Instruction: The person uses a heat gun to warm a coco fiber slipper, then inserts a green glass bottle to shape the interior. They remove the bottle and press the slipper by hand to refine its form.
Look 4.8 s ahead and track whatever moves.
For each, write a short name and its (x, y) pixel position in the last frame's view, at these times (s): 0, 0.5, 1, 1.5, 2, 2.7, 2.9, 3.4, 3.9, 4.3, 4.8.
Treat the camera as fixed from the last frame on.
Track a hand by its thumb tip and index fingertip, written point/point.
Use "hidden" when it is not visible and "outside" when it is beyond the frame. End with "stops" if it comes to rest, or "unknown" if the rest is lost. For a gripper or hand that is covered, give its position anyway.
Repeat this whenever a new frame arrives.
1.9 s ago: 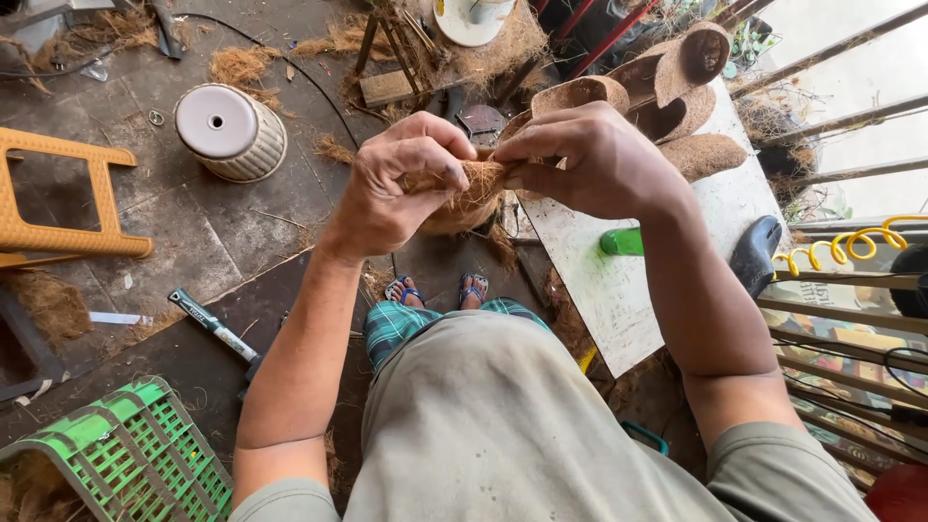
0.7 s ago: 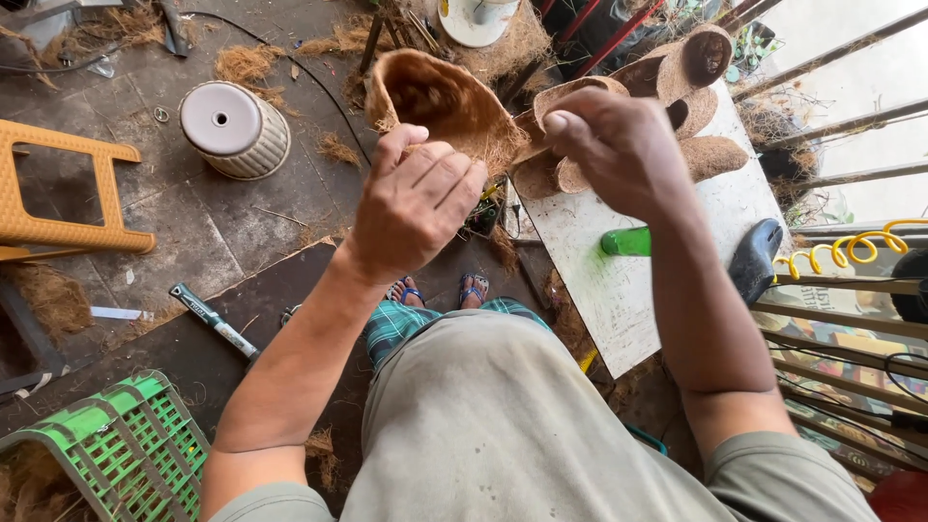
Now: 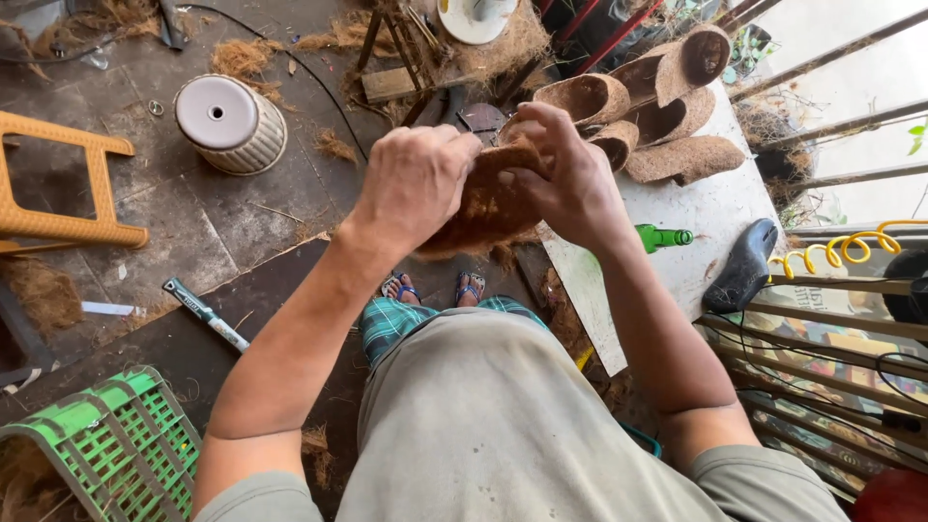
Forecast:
brown coco fiber slipper: (478, 203) (474, 214) (474, 216) (478, 224) (475, 228) (474, 215) (477, 210) (482, 201) (479, 190) (485, 199) (485, 229)
left hand: (468, 155)/(467, 162) (486, 160)/(477, 172) (475, 169)/(473, 175) (477, 175)/(480, 179) (469, 178)/(474, 177) (466, 170)/(472, 152) (472, 169)/(490, 133) (470, 149)/(467, 133) (457, 137)/(457, 114) (466, 140)/(465, 118) (472, 168)/(490, 136)
right hand: (509, 181)/(517, 119) (512, 173)/(519, 161) (515, 178)/(523, 146) (502, 186)/(499, 168) (485, 189)/(490, 165) (505, 166)/(502, 159) (496, 163)/(491, 153) (495, 148)/(501, 129) (502, 142)/(520, 105) (490, 134)/(503, 113) (486, 161)/(490, 152)

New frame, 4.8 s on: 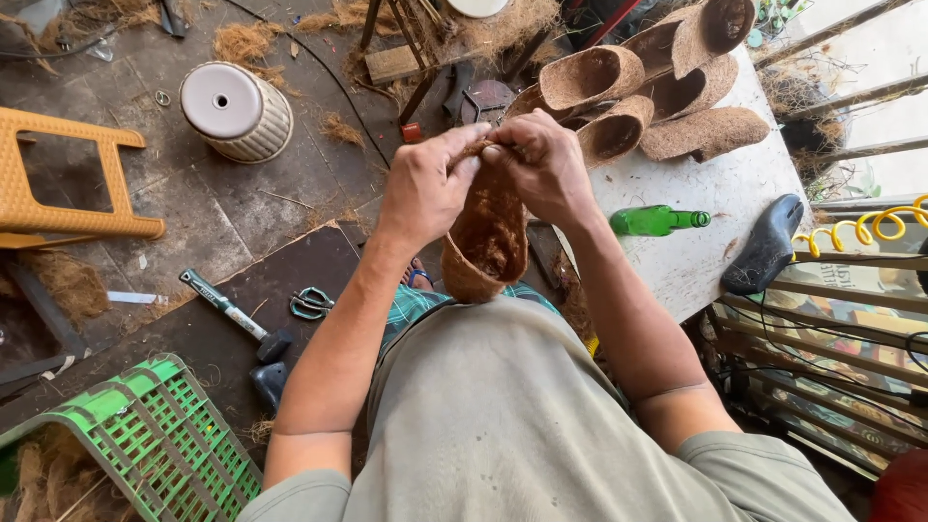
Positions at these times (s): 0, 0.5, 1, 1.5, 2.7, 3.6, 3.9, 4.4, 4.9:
brown coco fiber slipper: (486, 225) (477, 194) (485, 199) (490, 209) (489, 203) (494, 199) (492, 194) (498, 191) (506, 193)
left hand: (470, 162)/(487, 129) (438, 137)/(442, 113) (448, 146)/(451, 125) (454, 154)/(459, 132) (447, 149)/(453, 131) (458, 162)/(472, 146) (463, 158)/(478, 142) (466, 153)/(480, 142) (490, 153)/(497, 135)
right hand: (484, 154)/(489, 145) (482, 162)/(481, 140) (476, 143)/(482, 123) (482, 153)/(492, 132) (487, 154)/(503, 143) (527, 159)/(529, 148) (504, 164)/(511, 156) (504, 159)/(510, 156) (507, 159)/(505, 139)

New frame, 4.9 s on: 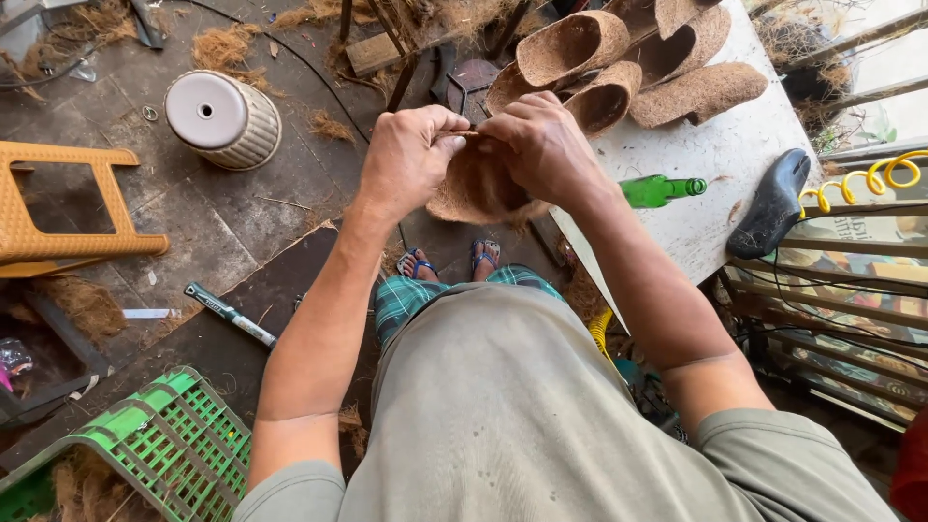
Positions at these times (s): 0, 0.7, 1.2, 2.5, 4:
brown coco fiber slipper: (484, 181) (508, 68) (479, 98) (544, 40) (768, 109)
left hand: (463, 142)/(469, 121) (433, 127)/(415, 100) (437, 99)/(449, 71) (469, 101)/(497, 63) (693, 89)/(749, 105)
right hand: (482, 146)/(477, 126) (568, 99)/(570, 65) (534, 142)/(516, 66) (559, 131)/(562, 94) (793, 170)/(768, 143)

